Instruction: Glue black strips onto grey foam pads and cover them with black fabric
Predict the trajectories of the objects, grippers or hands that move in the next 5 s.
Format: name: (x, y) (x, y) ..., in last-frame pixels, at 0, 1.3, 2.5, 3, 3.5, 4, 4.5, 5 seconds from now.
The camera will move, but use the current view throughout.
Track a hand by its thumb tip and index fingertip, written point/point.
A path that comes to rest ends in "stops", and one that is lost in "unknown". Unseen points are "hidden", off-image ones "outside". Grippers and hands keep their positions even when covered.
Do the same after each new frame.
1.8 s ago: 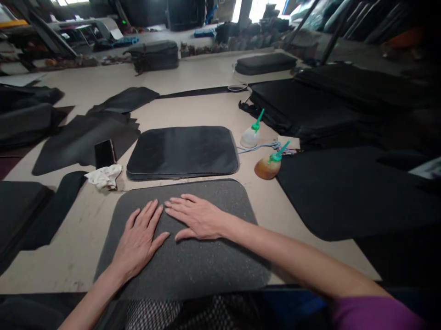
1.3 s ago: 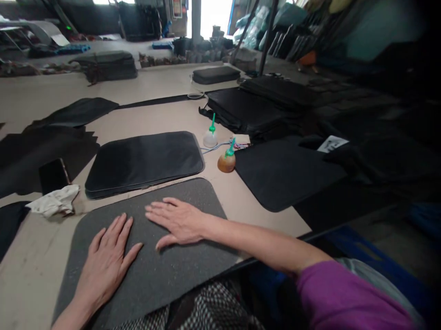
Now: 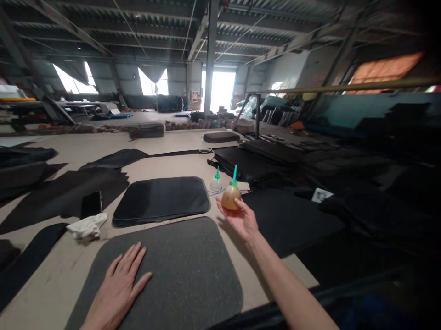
amber glue bottle with green nozzle: (231, 197) (117, 246) (136, 229) (167, 223) (233, 217) (207, 233) (122, 268) (105, 305)
left hand: (145, 276)/(146, 250) (147, 281)/(144, 253) (145, 280)/(143, 252) (147, 278)/(144, 254) (147, 278)/(146, 253) (99, 272)/(106, 257) (54, 309)/(68, 292) (58, 313)/(73, 302)
right hand: (232, 200)/(227, 193) (103, 262)/(114, 238) (124, 238)/(135, 222) (159, 228)/(167, 216) (227, 218)/(233, 211) (200, 233)/(203, 226) (105, 275)/(124, 257) (83, 323)/(108, 289)

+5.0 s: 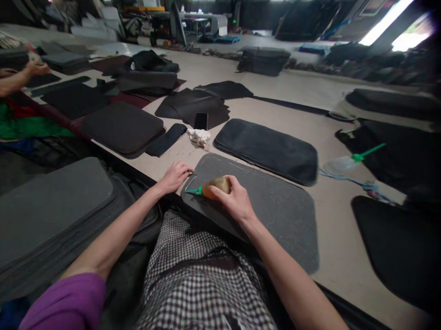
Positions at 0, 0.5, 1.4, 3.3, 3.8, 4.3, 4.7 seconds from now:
amber glue bottle with green nozzle: (216, 188) (236, 204) (429, 313) (389, 190) (365, 188) (346, 186) (346, 186)
black fabric strip: (167, 139) (167, 139) (167, 139) (167, 139) (169, 138) (169, 128) (303, 253)
left hand: (190, 173)/(194, 174) (200, 192)/(202, 181) (199, 190)/(198, 182) (224, 184)/(227, 181) (161, 141)/(164, 139) (168, 128)/(168, 124) (272, 267)/(283, 264)
right hand: (212, 187)/(220, 181) (230, 206)/(235, 196) (435, 314)/(426, 295) (399, 197)/(386, 191) unknown

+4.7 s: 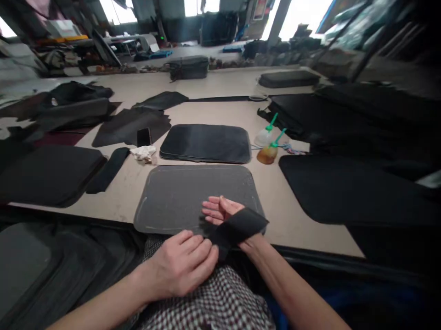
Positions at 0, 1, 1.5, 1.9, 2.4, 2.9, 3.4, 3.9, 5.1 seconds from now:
black fabric strip: (236, 229) (248, 228) (242, 233) (226, 222) (228, 202) stops
black fabric strip: (219, 247) (234, 262) (255, 265) (248, 263) (253, 256) (257, 249) hidden hidden hidden
left hand: (207, 258)/(217, 250) (216, 222)/(222, 215) (253, 238)/(248, 239) (222, 189)/(217, 195) (224, 165)/(221, 167) (223, 165)/(220, 166) (220, 167)/(220, 170) (227, 176)/(221, 171) (225, 176)/(221, 173)
right hand: (219, 198)/(210, 200) (257, 224)/(259, 227) (246, 223)/(255, 231) (240, 244)/(240, 253) (241, 225)/(246, 244) (243, 217)/(247, 237) (236, 223)/(241, 241) (233, 229)/(237, 237) (235, 230)/(238, 231)

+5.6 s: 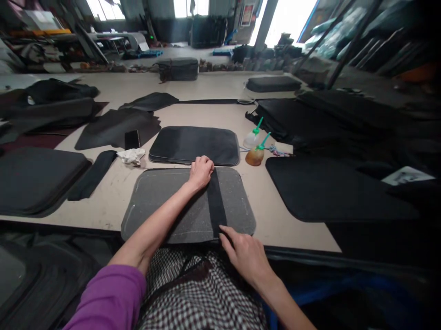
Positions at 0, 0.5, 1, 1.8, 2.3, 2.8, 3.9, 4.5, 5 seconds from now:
black fabric strip: hidden (236, 256) (172, 253) (162, 208) (163, 203) (161, 203) (161, 203) (159, 203) (160, 210)
left hand: (211, 171)/(213, 170) (211, 188)/(213, 187) (178, 244)/(180, 247) (159, 172)/(160, 174) (165, 170)/(164, 171) (166, 171)/(165, 170) (161, 178)/(167, 174) (150, 168)/(157, 165) (169, 193)/(172, 177)
right hand: (225, 235)/(220, 227) (229, 224)/(230, 233) (179, 237)/(169, 224) (169, 225)/(171, 213) (165, 220)/(164, 212) (161, 219)/(163, 212) (160, 232)/(159, 227) (157, 234)/(160, 237) (159, 236)/(162, 235)

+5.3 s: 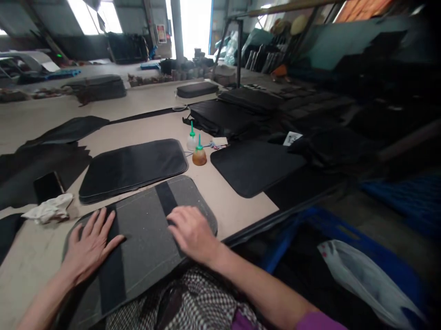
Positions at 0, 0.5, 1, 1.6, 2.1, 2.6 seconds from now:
black fabric sheet with printed lettering: (255, 166) (254, 166) (256, 168) (236, 199) (233, 202) (229, 189)
left hand: (116, 236)/(115, 213) (128, 207)/(134, 192) (205, 202)/(204, 198) (219, 200)/(212, 196) (211, 197)/(205, 193) (182, 203)/(177, 196)
right hand: (173, 227)/(172, 219) (245, 185)/(243, 187) (256, 192)/(254, 197) (286, 184)/(294, 178) (292, 177)/(295, 178) (312, 178)/(314, 178)

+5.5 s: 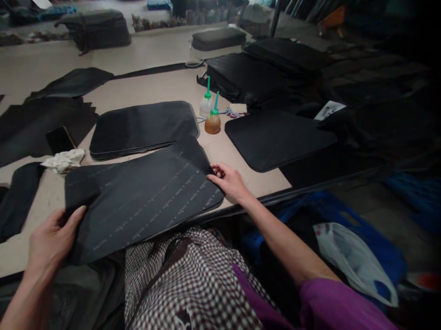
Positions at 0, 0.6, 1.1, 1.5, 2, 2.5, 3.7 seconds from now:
black fabric sheet with printed lettering: (145, 197) (156, 194) (165, 194) (164, 192) (160, 195) (157, 195) (160, 196)
left hand: (82, 209)/(79, 212) (71, 208)/(76, 207) (89, 216)/(80, 214) (90, 215)/(81, 212) (90, 216)/(83, 213) (90, 217)/(72, 205) (124, 182)/(117, 167)
right hand: (209, 176)/(209, 169) (207, 178)/(211, 169) (207, 179)/(213, 169) (207, 179)/(213, 170) (207, 178)/(212, 169) (207, 179)/(210, 167) (172, 166)/(174, 150)

